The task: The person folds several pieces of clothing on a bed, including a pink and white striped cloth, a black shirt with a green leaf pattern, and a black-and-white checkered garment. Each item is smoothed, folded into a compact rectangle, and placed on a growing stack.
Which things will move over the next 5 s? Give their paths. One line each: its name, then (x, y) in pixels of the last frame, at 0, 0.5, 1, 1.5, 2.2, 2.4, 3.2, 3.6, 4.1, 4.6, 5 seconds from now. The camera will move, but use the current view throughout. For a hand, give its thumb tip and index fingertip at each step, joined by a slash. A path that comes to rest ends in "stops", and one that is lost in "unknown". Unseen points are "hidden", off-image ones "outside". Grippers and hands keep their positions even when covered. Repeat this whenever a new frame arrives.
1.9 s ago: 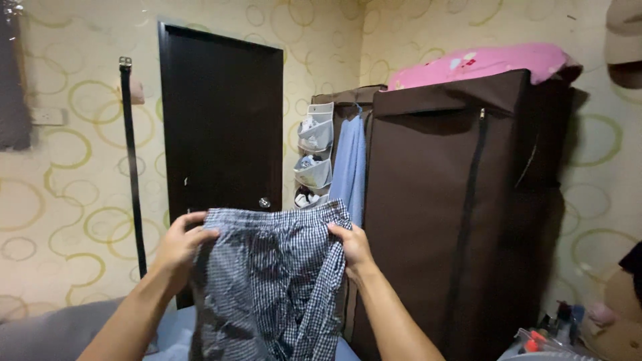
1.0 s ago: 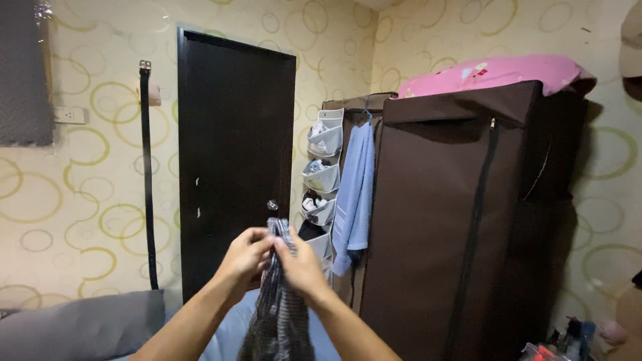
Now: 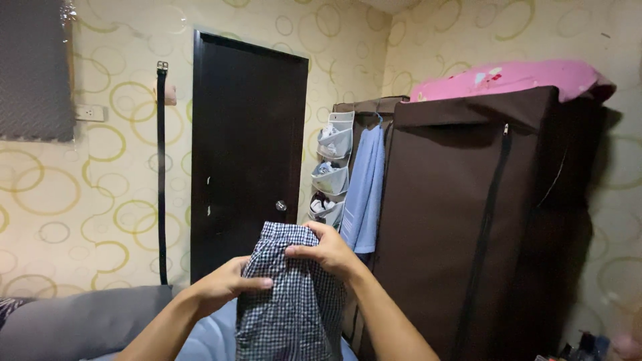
black-and-white checkered garment: (288, 296) (272, 288) (286, 300) (278, 314) (268, 322) (281, 318) (273, 321) (265, 320) (261, 328) (277, 328) (283, 321)
left hand: (272, 280)/(280, 270) (255, 246)/(266, 252) (249, 252)/(231, 225) (236, 324)/(260, 268) (238, 274)/(236, 256) (222, 268)/(257, 283) (244, 263)/(262, 274) (231, 261)/(227, 283) (227, 277)/(228, 293) (238, 302)/(221, 260) (238, 316)/(245, 301)
right hand: (289, 251)/(291, 238) (321, 267)/(311, 250) (323, 255)/(315, 250) (319, 268)/(309, 266) (312, 275)/(310, 266) (316, 251)/(316, 244) (324, 280)/(307, 268) (302, 281)/(307, 249) (301, 302)/(300, 283) (312, 284)/(311, 261) (317, 274)/(307, 260)

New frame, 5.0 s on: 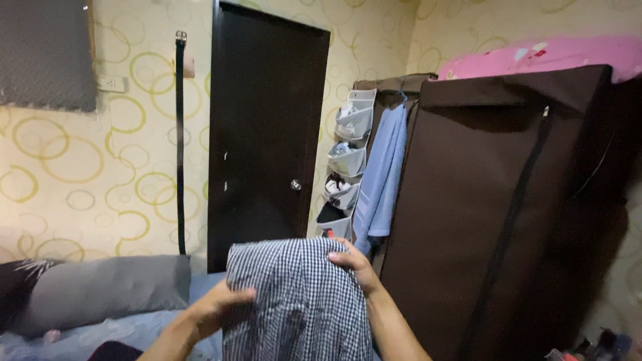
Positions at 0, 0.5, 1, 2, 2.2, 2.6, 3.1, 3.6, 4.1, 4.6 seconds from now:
black-and-white checkered garment: (297, 299) (292, 303) (279, 303) (291, 304) (287, 293) (274, 288) (277, 293) (277, 302) (274, 301) (273, 278)
left hand: (254, 292)/(260, 276) (263, 268)/(274, 280) (251, 249)/(267, 260) (248, 281)/(252, 237) (244, 275)/(242, 256) (237, 267)/(238, 260) (219, 240)/(239, 254) (235, 274)/(246, 287) (233, 265)/(244, 271) (255, 270)/(228, 256)
right hand: (333, 255)/(323, 241) (338, 255)/(324, 259) (341, 283)/(335, 252) (343, 251)/(329, 251) (345, 242)/(330, 237) (326, 268)/(330, 243) (331, 253)/(326, 246) (330, 258)/(319, 258) (333, 253)/(327, 259) (325, 269)/(291, 281)

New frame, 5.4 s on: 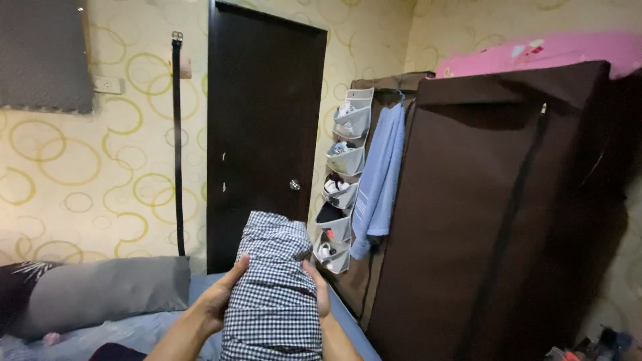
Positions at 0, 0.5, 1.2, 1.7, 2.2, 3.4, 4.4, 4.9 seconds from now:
black-and-white checkered garment: (273, 289) (268, 289) (264, 295) (255, 290) (243, 283) (223, 258) (265, 271) (267, 294)
left hand: (246, 257)/(269, 277) (256, 280)/(262, 269) (249, 263)/(263, 273) (231, 253)/(249, 261) (219, 247)/(241, 248) (181, 241)/(205, 235) (238, 240)/(238, 244) (277, 253)/(275, 260)
right hand: (304, 261)/(282, 258) (294, 254)/(280, 259) (285, 250)/(281, 248) (279, 303)/(265, 286) (278, 281)/(280, 272) (276, 273)/(264, 272) (308, 268)/(296, 275) (284, 287)/(284, 248)

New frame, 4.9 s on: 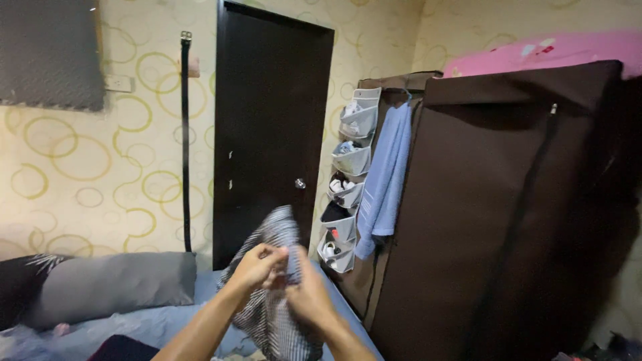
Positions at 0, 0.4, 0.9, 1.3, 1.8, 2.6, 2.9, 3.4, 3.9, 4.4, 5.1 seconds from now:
black-and-white checkered garment: (273, 291) (290, 281) (302, 291) (300, 296) (283, 296) (280, 295) (289, 286) (291, 270) (275, 270) (285, 276) (280, 283)
left hand: (284, 250)/(281, 257) (281, 262)/(288, 272) (295, 284)/(305, 261) (285, 276)/(288, 241) (278, 239)/(285, 227) (281, 251)/(277, 233) (249, 298)/(252, 290) (268, 201)/(273, 203) (275, 205)/(287, 196) (274, 235)/(282, 227) (254, 229)/(240, 233)
right hand: (291, 284)/(290, 246) (316, 276)/(321, 257) (319, 265)/(314, 252) (326, 256)/(310, 259) (281, 264)/(285, 233) (285, 248)/(284, 239) (321, 220)/(320, 213) (308, 203)/(317, 192) (292, 211)/(309, 174) (284, 215)/(290, 214) (313, 242)/(307, 231)

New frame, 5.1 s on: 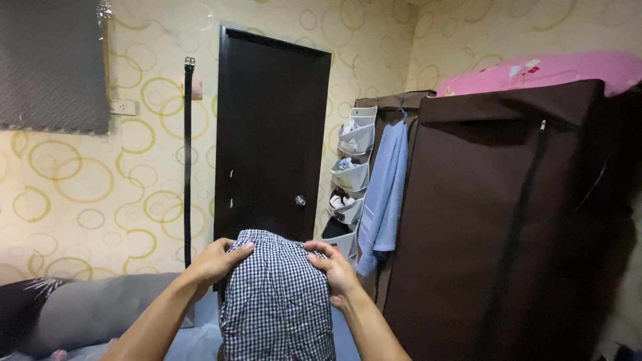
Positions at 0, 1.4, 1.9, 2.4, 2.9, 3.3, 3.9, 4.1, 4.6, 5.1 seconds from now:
black-and-white checkered garment: (277, 298) (274, 310) (269, 296) (270, 300) (283, 306) (277, 305) (281, 312) (270, 311) (263, 310) (268, 304)
left hand: (252, 244)/(238, 248) (233, 290)/(241, 259) (234, 246)/(240, 249) (237, 240)/(245, 260) (256, 263)/(255, 271) (259, 263)/(213, 243) (244, 279)/(251, 259) (243, 274)/(248, 253) (243, 268)/(238, 253) (224, 242)/(249, 264)
right hand: (309, 256)/(304, 245) (314, 277)/(309, 264) (319, 250)/(324, 241) (312, 275)/(301, 268) (320, 249)/(325, 247) (316, 262)/(313, 244) (319, 255)/(309, 256) (313, 262)/(309, 252) (306, 295)/(306, 250) (308, 254)/(316, 239)

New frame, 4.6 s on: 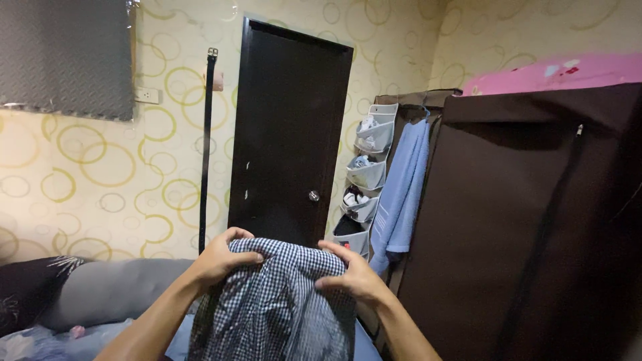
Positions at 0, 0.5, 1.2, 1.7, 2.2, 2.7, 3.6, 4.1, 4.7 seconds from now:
black-and-white checkered garment: (278, 302) (283, 297) (276, 300) (266, 308) (284, 305) (271, 300) (268, 305) (278, 299) (271, 282)
left hand: (260, 260)/(255, 244) (241, 233)/(265, 255) (254, 250)/(239, 243) (227, 253)/(222, 249) (241, 287)/(248, 241) (237, 257)/(234, 256) (236, 259)/(237, 266) (243, 295)/(238, 220) (222, 255)/(228, 235)
right hand: (321, 290)/(322, 245) (324, 249)/(333, 235) (334, 261)/(346, 243) (323, 270)/(319, 246) (336, 250)/(323, 246) (329, 276)/(327, 263) (339, 252)/(316, 255) (332, 254)/(325, 243) (323, 281)/(331, 232)

